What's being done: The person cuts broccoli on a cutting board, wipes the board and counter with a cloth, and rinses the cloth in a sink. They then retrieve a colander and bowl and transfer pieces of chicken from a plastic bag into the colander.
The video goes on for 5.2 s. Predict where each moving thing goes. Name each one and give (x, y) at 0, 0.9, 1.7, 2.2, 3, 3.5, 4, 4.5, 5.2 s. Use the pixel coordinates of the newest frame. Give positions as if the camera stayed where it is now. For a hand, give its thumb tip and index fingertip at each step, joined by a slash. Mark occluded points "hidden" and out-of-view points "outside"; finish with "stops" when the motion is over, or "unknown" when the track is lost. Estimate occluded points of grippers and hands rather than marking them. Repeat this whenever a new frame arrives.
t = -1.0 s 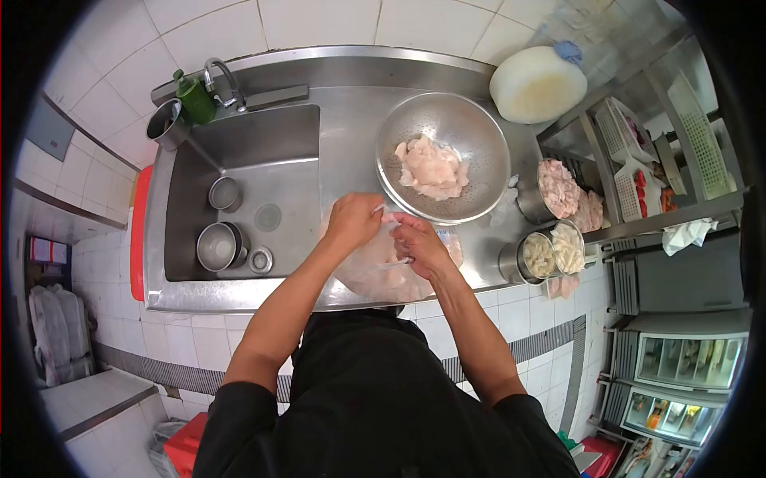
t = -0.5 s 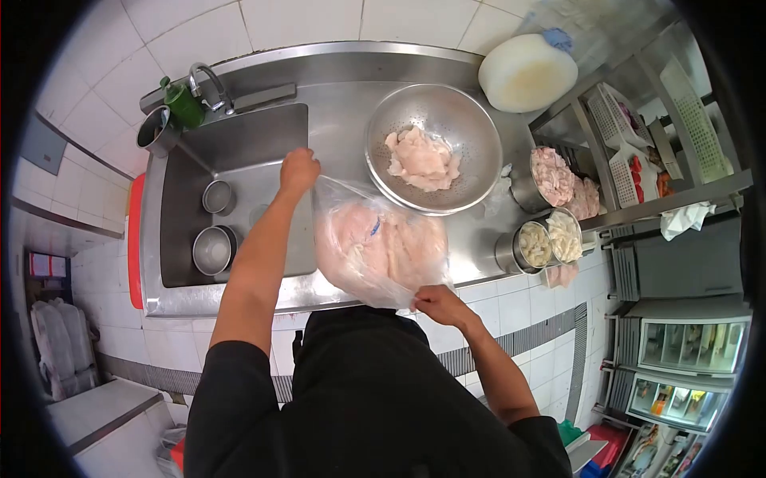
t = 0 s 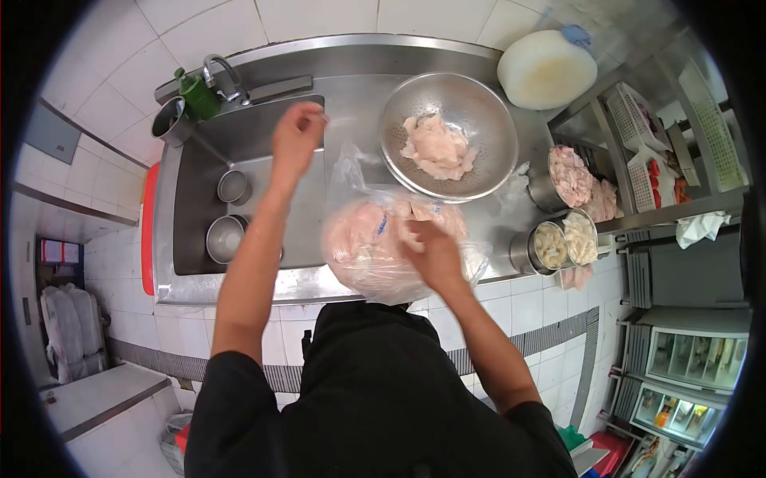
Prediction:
large clear plastic bag of chicken packs: (389, 249) (402, 255) (413, 243) (424, 235) stops
small clear plastic chicken bag: (361, 233) (389, 183) (476, 138) (455, 162) (451, 151) (458, 146) (485, 82) (481, 79) (484, 61)
left hand: (325, 119)/(320, 114) (378, 208)/(387, 169) (426, 198)/(423, 191) (437, 163)/(442, 140) (441, 144)/(432, 132) (429, 160)/(423, 135) (445, 83)/(439, 84) (460, 50)/(464, 60) (509, 29)/(502, 38)
right hand: (404, 244)/(410, 225) (396, 227)/(405, 174) (484, 122)/(486, 107) (458, 164)/(466, 145) (464, 146)/(467, 135) (479, 127)/(478, 129) (513, 79)/(501, 76) (493, 78)/(489, 72) (490, 83)/(499, 78)

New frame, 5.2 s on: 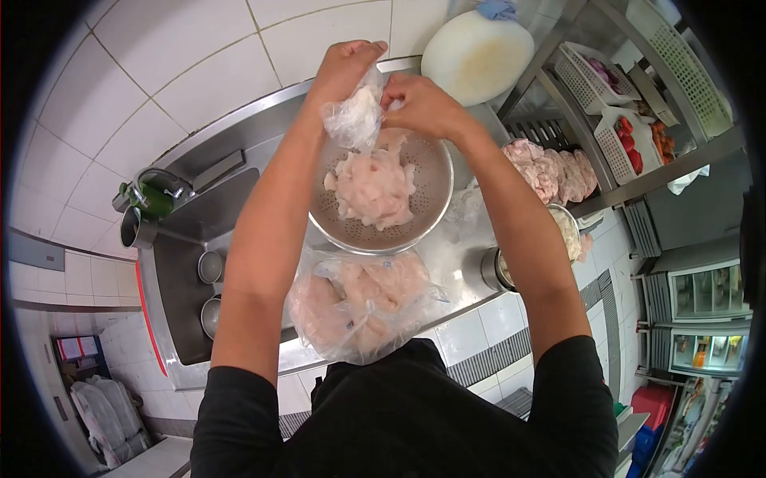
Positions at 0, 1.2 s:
small clear plastic chicken bag: (356, 116) (425, 120)
left hand: (386, 50)/(381, 65) (300, 182)/(307, 174)
right hand: (381, 130)/(393, 117) (433, 125)/(451, 107)

